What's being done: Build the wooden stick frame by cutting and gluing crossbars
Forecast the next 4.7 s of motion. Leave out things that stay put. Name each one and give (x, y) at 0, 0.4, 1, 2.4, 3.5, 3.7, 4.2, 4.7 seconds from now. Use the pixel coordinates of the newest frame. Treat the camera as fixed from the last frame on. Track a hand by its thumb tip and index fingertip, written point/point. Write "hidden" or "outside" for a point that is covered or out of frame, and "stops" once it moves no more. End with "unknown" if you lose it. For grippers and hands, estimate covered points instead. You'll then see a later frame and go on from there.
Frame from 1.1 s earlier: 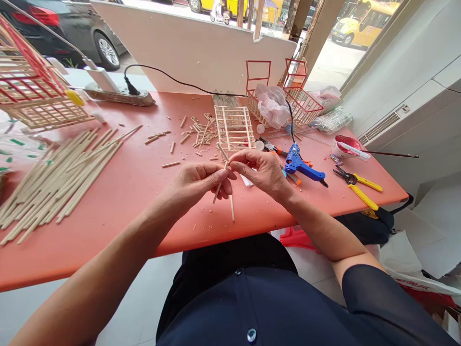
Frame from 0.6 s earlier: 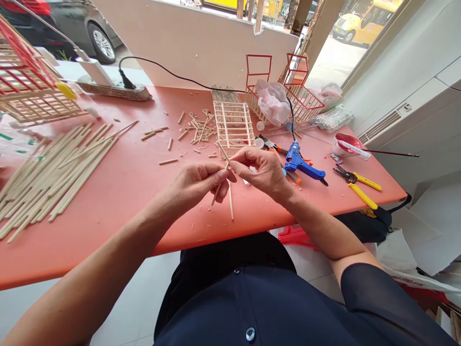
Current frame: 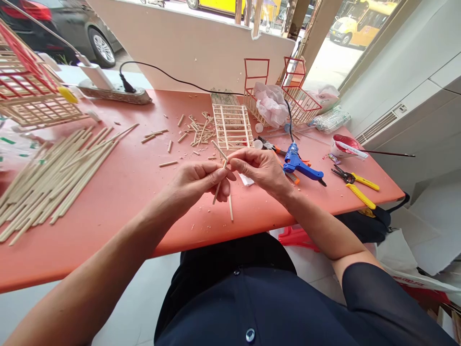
left hand: (237, 168)/(234, 183) (244, 176)/(238, 188) (228, 164)/(229, 166) (224, 169)/(225, 169) (218, 166)/(223, 168) (219, 165)/(223, 168) (232, 168)/(228, 164) (228, 161)/(218, 162)
right hand: (227, 162)/(225, 166) (228, 159)/(226, 167) (226, 172)/(226, 176) (224, 171)/(229, 184) (224, 166)/(230, 182) (225, 167)/(230, 182) (230, 160)/(227, 183) (234, 158)/(232, 150)

